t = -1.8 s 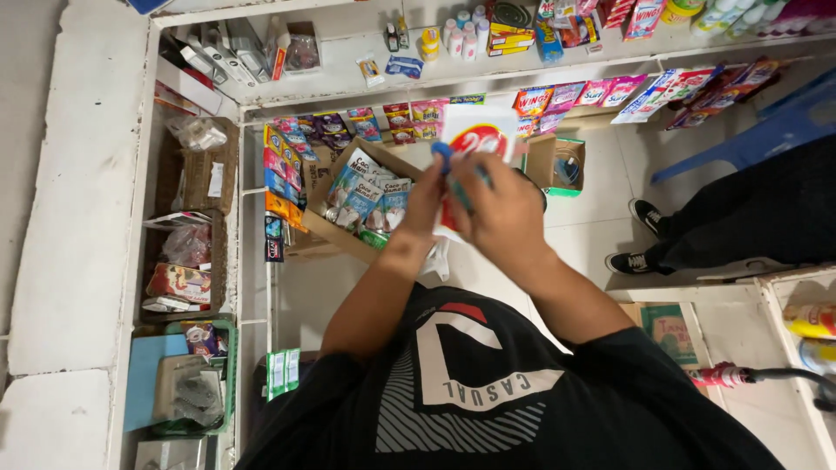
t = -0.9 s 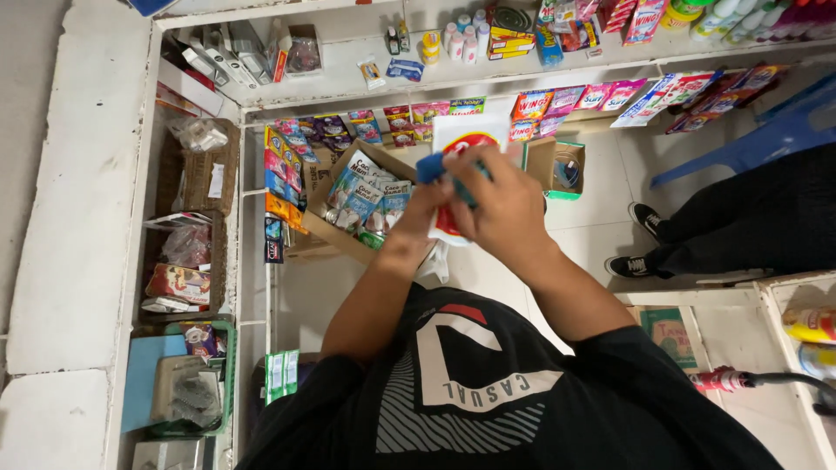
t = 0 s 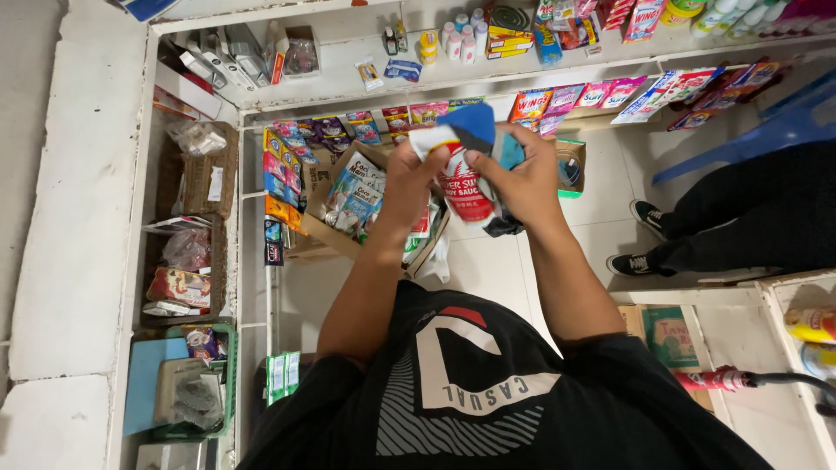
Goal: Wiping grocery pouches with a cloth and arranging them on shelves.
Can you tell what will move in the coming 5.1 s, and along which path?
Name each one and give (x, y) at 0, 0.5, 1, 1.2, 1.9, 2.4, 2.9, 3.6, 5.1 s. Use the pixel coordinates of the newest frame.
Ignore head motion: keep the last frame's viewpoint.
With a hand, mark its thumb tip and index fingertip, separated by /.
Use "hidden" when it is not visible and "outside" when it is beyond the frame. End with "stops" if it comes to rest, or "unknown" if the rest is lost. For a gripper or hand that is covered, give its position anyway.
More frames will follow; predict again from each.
red and white soy sauce pouch: (460, 179) (447, 183) (451, 187) (443, 186) (432, 146) (440, 155) (397, 164) (344, 212) outside
blue and gray cloth: (481, 133) (481, 152) (491, 164) (477, 161) (437, 172) (445, 212) (428, 230) (422, 216) hidden
left hand: (443, 153)/(446, 143) (443, 155)/(450, 153) (455, 162)/(459, 156) (453, 162)/(455, 159) (411, 135)/(425, 150) (421, 143)/(423, 145) (408, 161)/(389, 148) (350, 211)/(336, 206) outside
right hand: (464, 161)/(478, 138) (472, 168)/(476, 153) (466, 176)/(476, 155) (458, 182)/(468, 169) (436, 203)/(447, 175) (455, 186)/(446, 179) (420, 209)/(423, 201) (421, 222)/(431, 212) outside

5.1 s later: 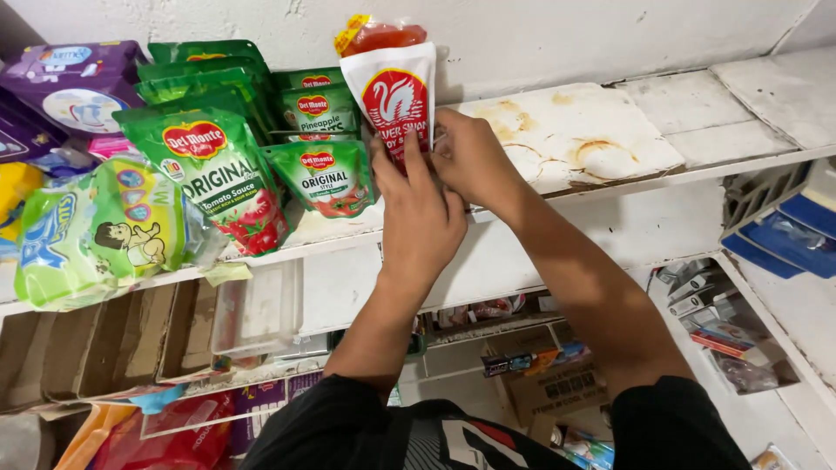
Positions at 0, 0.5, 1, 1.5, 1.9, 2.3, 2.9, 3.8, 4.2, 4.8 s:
red and white soy sauce pouch: (396, 107) (400, 94) (387, 90) (439, 24) hidden hidden hidden hidden hidden hidden
blue and gray cloth: hidden hidden hidden hidden (686, 294) (686, 294) (683, 298) outside outside outside
red and white soy sauce pouch: hidden hidden hidden hidden (718, 322) (714, 331) (703, 305) (801, 356) (829, 372) outside
left hand: (447, 194)/(413, 128) (448, 183)/(412, 113) (452, 180)/(405, 114) (584, 207)/(579, 141) (623, 277)/(646, 257) (651, 304)/(664, 292) (661, 314)/(660, 307) (799, 333)/(809, 319) (800, 346)/(807, 372) outside
right hand: (425, 157)/(424, 140) (419, 147)/(429, 126) (420, 157)/(421, 125) (583, 145)/(596, 128) (653, 292)/(670, 285) (682, 319)/(718, 338) (675, 319)/(685, 324) (780, 332)/outside outside (824, 338)/outside

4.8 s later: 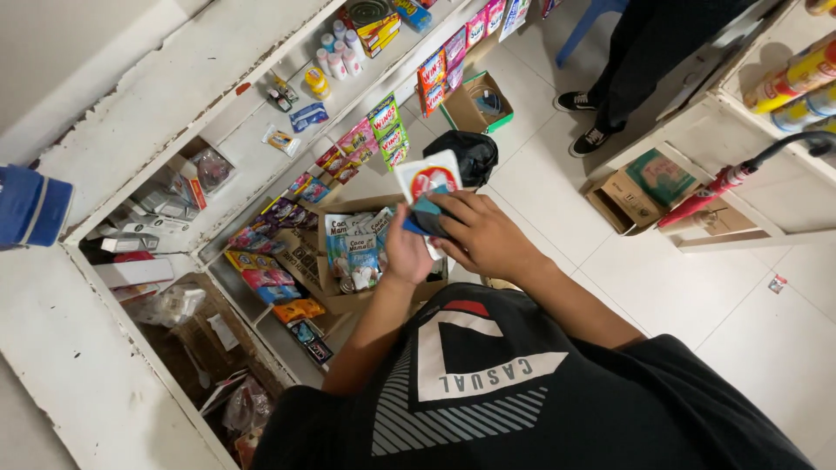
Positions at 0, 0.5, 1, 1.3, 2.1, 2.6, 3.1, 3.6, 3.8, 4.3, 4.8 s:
blue and gray cloth: (428, 215) (498, 189) (485, 210) (498, 218) (445, 194) (467, 206) (554, 211) (565, 261) (515, 226) (453, 106) (345, 177)
red and white soy sauce pouch: (432, 196) (467, 206) (487, 187) (521, 190) (457, 183) (451, 191) (574, 205) (546, 249) (554, 220) (436, 178) (362, 164)
left hand: (393, 204)/(426, 195) (435, 195)/(466, 169) (455, 196)/(479, 180) (479, 199)/(503, 181) (422, 197)/(443, 172) (430, 193)/(460, 165) (526, 185)/(571, 185) (539, 247)/(578, 239) (520, 199)/(555, 208) (404, 166)/(424, 152) (332, 183)/(346, 172)
right hand: (434, 239)/(440, 222) (503, 207)/(508, 194) (502, 211)/(523, 205) (493, 221)/(502, 214) (432, 270)/(452, 211) (439, 250)/(475, 191) (527, 257)/(545, 226) (512, 305)/(567, 264) (508, 257)/(510, 260) (443, 181)/(452, 108) (374, 225)/(367, 185)

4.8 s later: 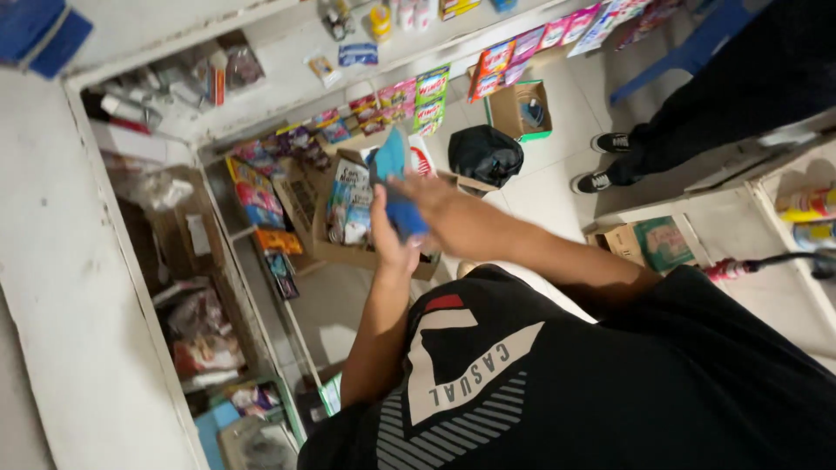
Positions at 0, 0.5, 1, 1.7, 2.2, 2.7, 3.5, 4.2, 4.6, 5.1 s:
blue and gray cloth: (397, 183) (414, 199) (406, 196) (412, 203) (421, 202) (441, 185) (428, 207) (441, 189) (439, 208) (420, 196)
red and white soy sauce pouch: (417, 170) (436, 180) (433, 177) (394, 187) (419, 189) (429, 202) (435, 200) (421, 203) (446, 207) (427, 200)
left hand: (378, 178)/(395, 169) (396, 186)/(409, 176) (402, 182)/(418, 177) (362, 186)/(378, 172) (391, 181)/(399, 168) (399, 183)/(421, 174) (393, 183)/(416, 179) (381, 185)/(415, 174) (411, 189)/(433, 187) (405, 187)/(414, 174)
right hand: (408, 242)/(414, 195) (425, 261)/(427, 218) (421, 238)/(413, 196) (449, 220)/(432, 198) (451, 235)/(415, 204) (440, 201)/(445, 176) (427, 212)/(422, 187) (442, 200)/(448, 180) (429, 203)/(431, 180) (641, 441)/outside

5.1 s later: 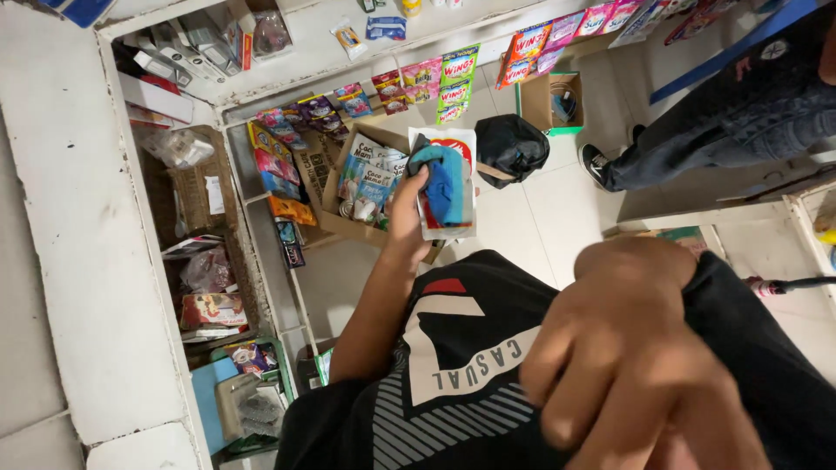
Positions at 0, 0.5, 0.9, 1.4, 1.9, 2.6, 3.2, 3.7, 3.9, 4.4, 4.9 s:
blue and gray cloth: (440, 180) (437, 184) (437, 187) (434, 171) (467, 179) (479, 202) (497, 223) (515, 238) (518, 224) (515, 212) (520, 199)
red and white soy sauce pouch: (447, 185) (444, 188) (443, 191) (441, 160) (494, 173) (487, 175) (485, 189) (508, 190) (522, 200) (517, 213) (513, 224)
left hand: (426, 170)/(437, 157) (430, 167)/(431, 159) (429, 174)/(430, 165) (420, 182)/(435, 166) (448, 201)/(474, 188) (470, 191)/(473, 169) (481, 202)/(460, 187) (504, 205)/(489, 177) (516, 220)/(511, 183) (514, 202)/(505, 177) (501, 204)/(507, 180)
right hand: (648, 458)/outside (639, 469)/outside (611, 463)/outside (447, 269)/(452, 238) (477, 216)/(476, 161) (489, 208)/(471, 184) (492, 230)/(488, 218) (509, 233)/(513, 222) (516, 228)/(519, 212) (515, 232)/(513, 215) (524, 221)/(522, 205)

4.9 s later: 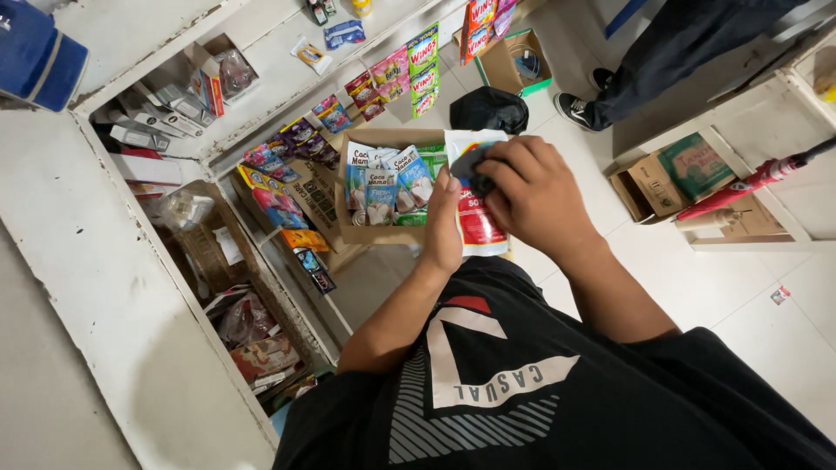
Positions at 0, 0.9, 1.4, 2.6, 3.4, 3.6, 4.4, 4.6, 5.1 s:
blue and gray cloth: (475, 170) (492, 176) (451, 216) (476, 181) (442, 219) (456, 199) (456, 210) (450, 265) (447, 255)
red and white soy sauce pouch: (478, 196) (450, 178) (480, 170) (461, 173) (453, 171) (464, 174) (467, 171) (443, 168) (419, 167)
left hand: (459, 179)/(460, 153) (441, 162)/(415, 139) (444, 176)/(470, 159) (426, 166)/(471, 154) (415, 153)/(479, 131) (424, 165)/(469, 154) (424, 157)/(471, 147) (407, 151)/(454, 129) (392, 161)/(420, 127)
right hand: (485, 190)/(479, 174) (482, 204)/(469, 176) (468, 226)/(467, 187) (477, 193)/(469, 190) (457, 236)/(445, 211) (478, 200)/(459, 186) (472, 230)/(451, 210) (465, 273)/(440, 264) (444, 262)/(428, 233)

